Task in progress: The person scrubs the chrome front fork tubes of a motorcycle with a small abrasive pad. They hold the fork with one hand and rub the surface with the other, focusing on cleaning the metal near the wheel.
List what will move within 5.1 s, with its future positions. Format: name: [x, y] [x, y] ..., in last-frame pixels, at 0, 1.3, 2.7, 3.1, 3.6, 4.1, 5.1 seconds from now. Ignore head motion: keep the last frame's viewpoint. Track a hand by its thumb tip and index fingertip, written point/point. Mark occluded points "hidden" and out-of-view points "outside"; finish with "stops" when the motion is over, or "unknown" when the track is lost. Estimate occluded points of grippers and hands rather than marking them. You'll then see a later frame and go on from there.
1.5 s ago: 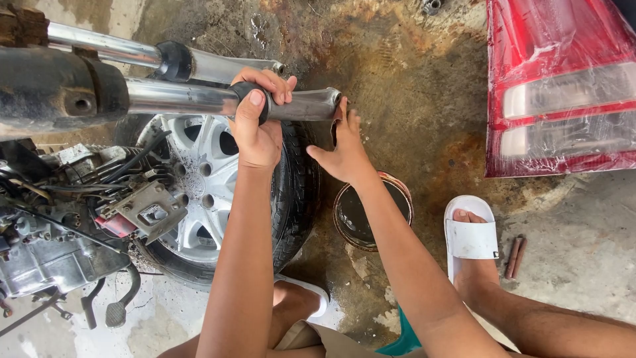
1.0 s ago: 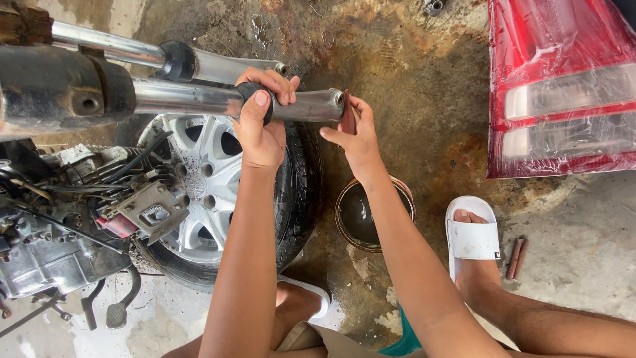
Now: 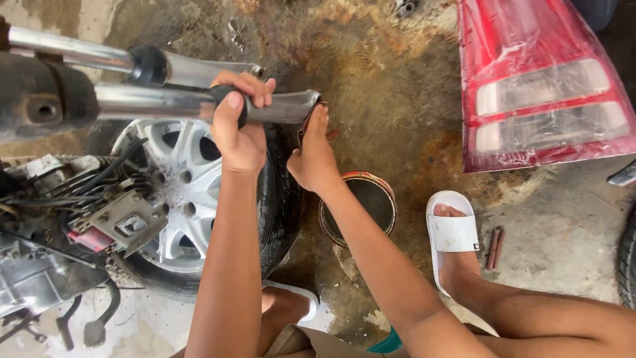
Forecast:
reddish-brown abrasive pad: [311, 117] [324, 112] stops
right hand: [296, 156]/[320, 109] [302, 154]/[329, 105] [300, 159]/[325, 106] [310, 151]/[331, 108] [303, 151]/[331, 106] [308, 151]/[329, 105] [303, 157]/[335, 104]

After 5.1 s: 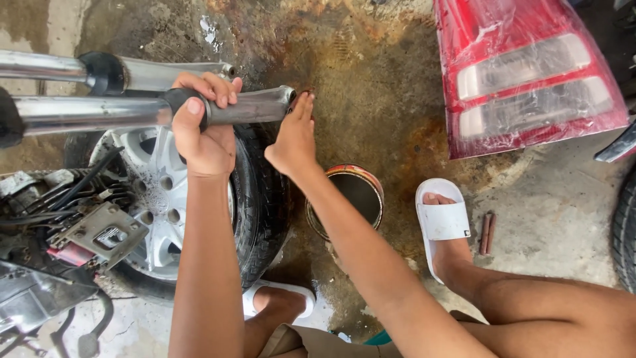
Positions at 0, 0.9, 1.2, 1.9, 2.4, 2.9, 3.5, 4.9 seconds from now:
reddish-brown abrasive pad: [297, 101] [285, 112] [285, 112] [317, 109] [288, 108] [290, 107] [292, 110] [295, 98]
left hand: [196, 97]/[208, 97] [202, 104]/[204, 97] [195, 101]/[202, 94] [196, 100]/[203, 94] [191, 101]/[199, 95] [193, 103]/[202, 97] [193, 102]/[203, 97] [182, 100]/[202, 98]
right hand: [279, 154]/[307, 95] [277, 161]/[299, 98] [277, 155]/[298, 95] [311, 128]/[308, 122] [295, 137]/[295, 98] [296, 131]/[298, 98] [297, 137]/[302, 106] [298, 139]/[301, 91]

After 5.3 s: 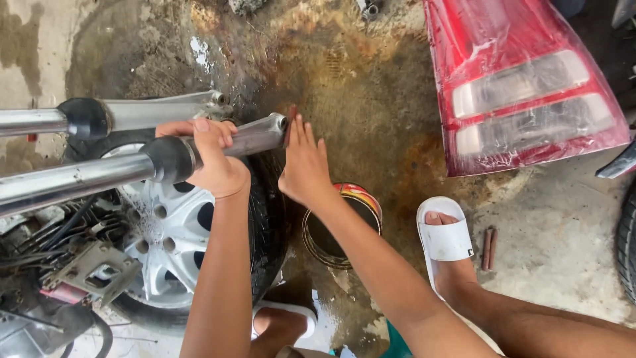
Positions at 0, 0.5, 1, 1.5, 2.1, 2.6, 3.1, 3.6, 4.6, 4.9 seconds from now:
reddish-brown abrasive pad: [290, 125] [286, 125] [289, 123] [289, 125] [286, 131] [286, 137] [279, 145] [286, 134] [305, 140] [290, 144]
left hand: [199, 120]/[193, 129] [183, 122]/[200, 137] [195, 121]/[193, 124] [198, 120]/[202, 125] [197, 117]/[208, 129] [199, 118]/[214, 133] [191, 119]/[206, 133] [194, 123]/[192, 127] [192, 127]/[190, 132] [187, 128]/[186, 131]
right hand: [291, 173]/[295, 121] [286, 173]/[292, 122] [287, 173]/[296, 122] [288, 172]/[295, 118] [288, 183]/[294, 130] [281, 193]/[290, 131] [269, 202]/[287, 131] [281, 192]/[290, 135] [297, 140]/[297, 141] [284, 127]/[283, 138]

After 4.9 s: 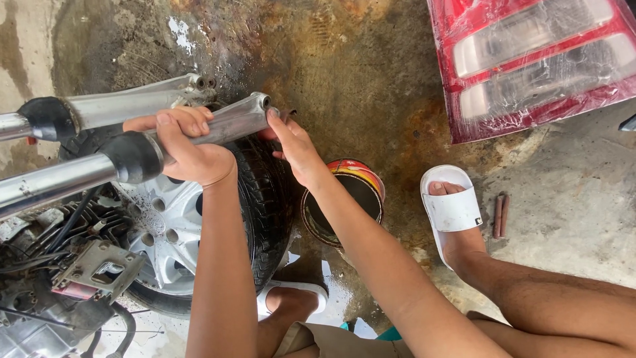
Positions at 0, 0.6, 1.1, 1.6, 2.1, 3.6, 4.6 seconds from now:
reddish-brown abrasive pad: [278, 124] [284, 122] [318, 131] [317, 149] [299, 160] [269, 161] [259, 166]
chrome motorcycle front fork: [133, 157] [132, 159] [136, 150] [151, 200] [151, 208] [141, 211] [160, 212]
left hand: [159, 118]/[157, 122] [163, 118]/[163, 127] [165, 110]/[165, 120] [188, 161]/[193, 180] [202, 175]/[199, 177] [200, 208]/[167, 190] [207, 209]/[182, 206]
right hand: [267, 108]/[272, 119] [286, 107]/[277, 120] [308, 132]/[317, 121] [303, 153]/[309, 143] [296, 175]/[296, 174] [275, 193]/[266, 166] [269, 211]/[266, 161]

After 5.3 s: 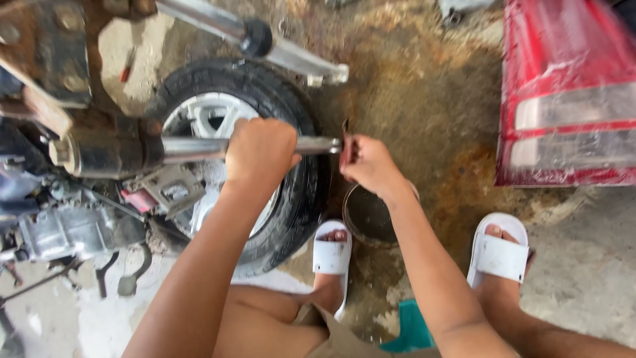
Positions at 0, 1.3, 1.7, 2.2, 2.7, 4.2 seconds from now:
reddish-brown abrasive pad: [347, 145] [342, 132] [344, 148] [369, 122] [338, 123] [291, 124]
left hand: [290, 156]/[277, 155] [291, 154]/[274, 152] [292, 157]/[273, 149] [293, 157]/[272, 147] [291, 155]/[281, 142] [267, 111]/[254, 135]
right hand: [340, 173]/[339, 156] [322, 181]/[347, 129] [329, 172]/[346, 140] [364, 135]/[370, 110] [347, 139]/[335, 125] [287, 177]/[291, 117]

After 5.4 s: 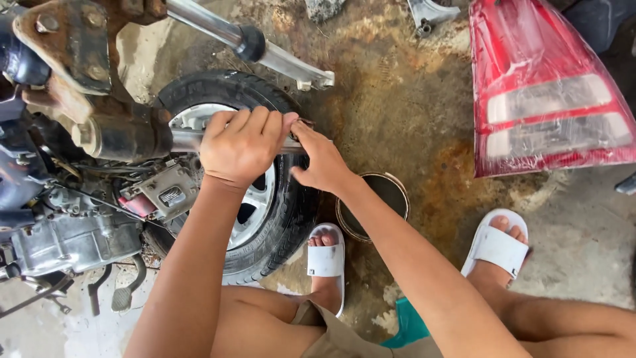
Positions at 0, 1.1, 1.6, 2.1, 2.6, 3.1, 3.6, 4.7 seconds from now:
reddish-brown abrasive pad: [301, 126] [285, 121] [303, 128] [287, 121] [301, 130] [301, 122] [287, 125] [296, 120]
chrome motorcycle front fork: [243, 142] [255, 141] [251, 143] [258, 134] [256, 135] [256, 135] [256, 135] [260, 126]
left hand: [290, 118]/[268, 132] [294, 116]/[278, 132] [293, 123]/[274, 136] [294, 121]/[278, 133] [293, 127]/[279, 132] [298, 123]/[282, 128] [300, 126]/[287, 119] [113, 75]/[133, 77]
right hand: [292, 167]/[291, 123] [278, 176]/[270, 136] [322, 155]/[304, 137] [291, 160]/[283, 133] [297, 160]/[292, 138] [318, 155]/[305, 129] [292, 159]/[282, 137] [282, 165]/[280, 122]

